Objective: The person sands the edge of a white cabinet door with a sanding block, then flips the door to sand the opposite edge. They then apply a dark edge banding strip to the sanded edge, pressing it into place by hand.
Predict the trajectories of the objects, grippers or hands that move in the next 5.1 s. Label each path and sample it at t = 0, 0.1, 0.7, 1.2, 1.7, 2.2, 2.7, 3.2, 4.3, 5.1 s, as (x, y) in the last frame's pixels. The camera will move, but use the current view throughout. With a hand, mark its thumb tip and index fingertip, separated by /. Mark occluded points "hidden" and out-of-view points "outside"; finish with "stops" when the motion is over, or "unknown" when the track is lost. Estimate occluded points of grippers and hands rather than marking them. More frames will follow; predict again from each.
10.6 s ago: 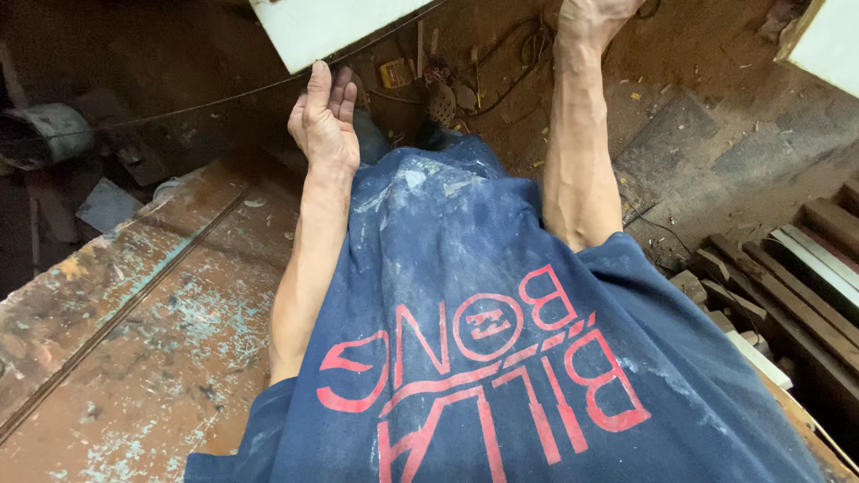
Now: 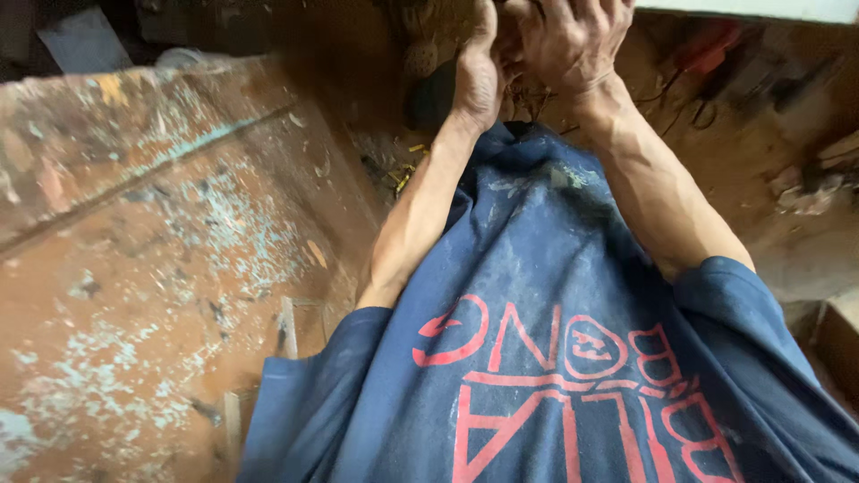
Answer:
dark edge banding strip: (517, 11) (504, 1) (581, 57) (594, 85) (592, 80) (582, 74) (605, 85) (660, 86) (674, 78) (691, 79)
left hand: (476, 15)/(527, 8) (473, 7)/(524, 13) (638, 36)/outside (618, 54)/(665, 12) (606, 53)/(666, 18) (608, 51)/(672, 16) (650, 39)/(689, 14) (755, 41)/(786, 34) (755, 56)/(783, 48) (771, 63)/(789, 58)

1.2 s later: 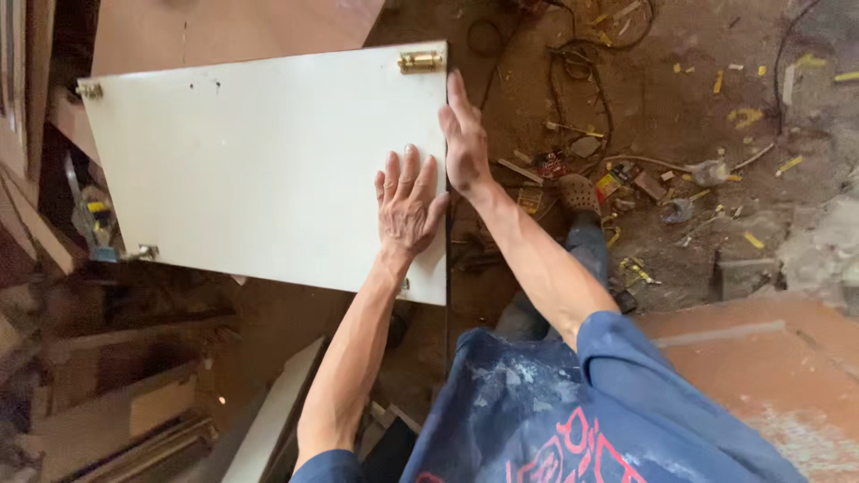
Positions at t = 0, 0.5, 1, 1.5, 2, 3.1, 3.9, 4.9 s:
dark edge banding strip: (448, 248) (447, 247) (444, 250) (443, 255) (443, 224) (437, 220) (434, 220) (404, 239)
left hand: (447, 196)/(427, 157) (446, 204)/(429, 161) (444, 205)/(427, 160) (436, 181)/(420, 165) (438, 103)/(432, 84) (448, 100)/(442, 81) (451, 89)/(447, 79) (433, 85)/(427, 65)
right hand: (447, 124)/(455, 88) (435, 96)/(451, 56) (427, 91)/(449, 51) (435, 108)/(446, 69) (451, 115)/(444, 104) (446, 108)/(441, 108) (446, 105)/(444, 107) (441, 90)/(435, 71)

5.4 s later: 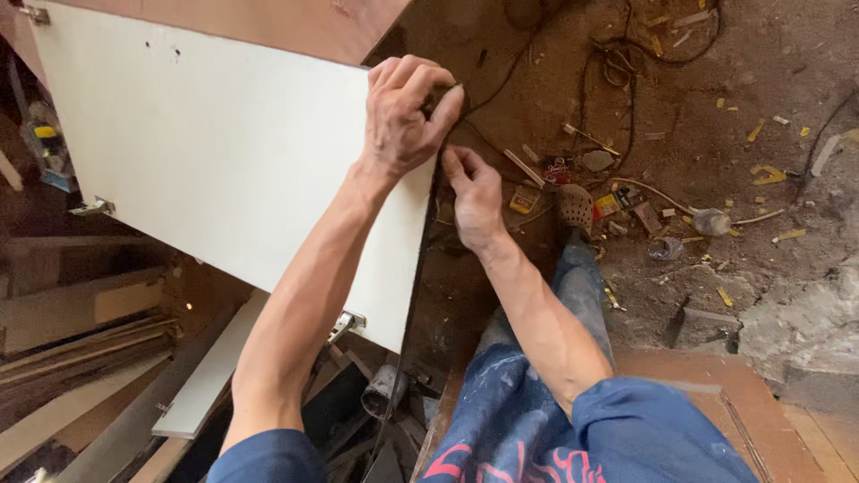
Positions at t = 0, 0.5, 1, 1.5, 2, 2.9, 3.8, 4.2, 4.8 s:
dark edge banding strip: (417, 275) (423, 258) (421, 243) (414, 266) (416, 274) (406, 273) (410, 266) (401, 281) (431, 268)
left hand: (458, 92)/(450, 81) (445, 103)/(441, 78) (436, 103)/(432, 85) (432, 107)/(429, 88) (432, 108)/(420, 92) (440, 90)/(426, 79) (429, 97)/(406, 52) (419, 95)/(390, 47) (404, 131)/(393, 84)
right hand: (446, 154)/(436, 150) (453, 142)/(436, 146) (443, 147)/(427, 156) (442, 141)/(422, 143) (461, 157)/(444, 164) (446, 160)/(428, 151) (450, 156)/(447, 100) (415, 225)/(404, 181) (427, 189)/(442, 135)

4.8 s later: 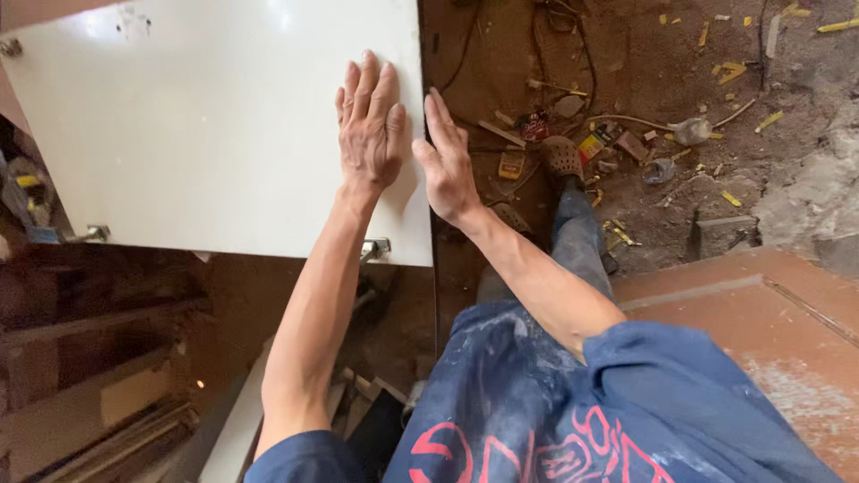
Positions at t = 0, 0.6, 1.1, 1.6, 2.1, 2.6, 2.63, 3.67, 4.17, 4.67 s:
dark edge banding strip: (432, 228) (426, 189) (424, 148) (430, 127) (422, 123) (417, 150) (414, 146) (415, 204) (422, 193) (419, 186)
left hand: (401, 101)/(388, 60) (411, 73)/(376, 44) (422, 1)/outside (424, 2)/outside (421, 4)/outside outside outside (383, 106)/(380, 76) (426, 114)/(394, 86) unknown
right hand: (426, 151)/(436, 102) (421, 26)/outside (439, 13)/(428, 13) (433, 28)/(422, 48) (424, 35)/(426, 55) (428, 28)/(420, 42) (428, 29)/(418, 42) (423, 133)/(412, 133) (428, 163)/(420, 161) (426, 171)/(420, 174)

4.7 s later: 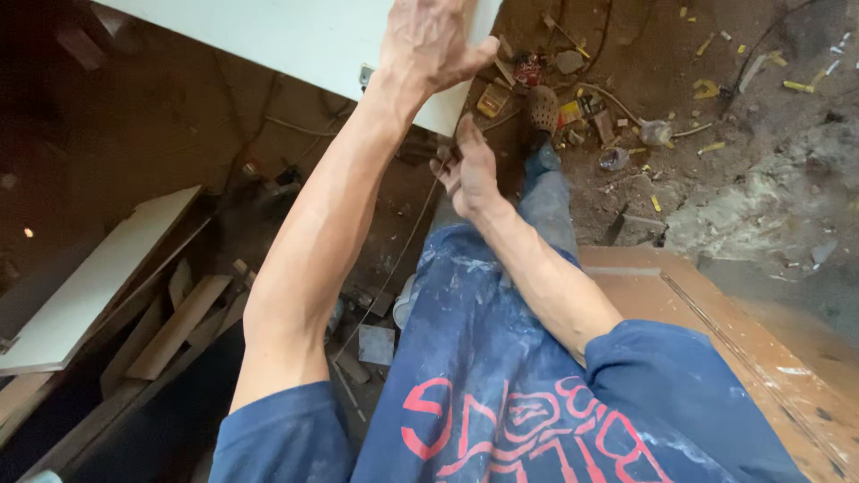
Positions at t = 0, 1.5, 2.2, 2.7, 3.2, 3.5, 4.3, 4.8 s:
dark edge banding strip: (452, 137) (429, 100) (380, 114) (384, 110) (396, 78) (391, 64) (376, 60) (385, 48)
right hand: (470, 119)/(453, 123) (430, 103)/(419, 78) (378, 107)/(369, 85) (378, 106)/(369, 84) (406, 26)/(386, 4) outside outside (400, 84)/outside

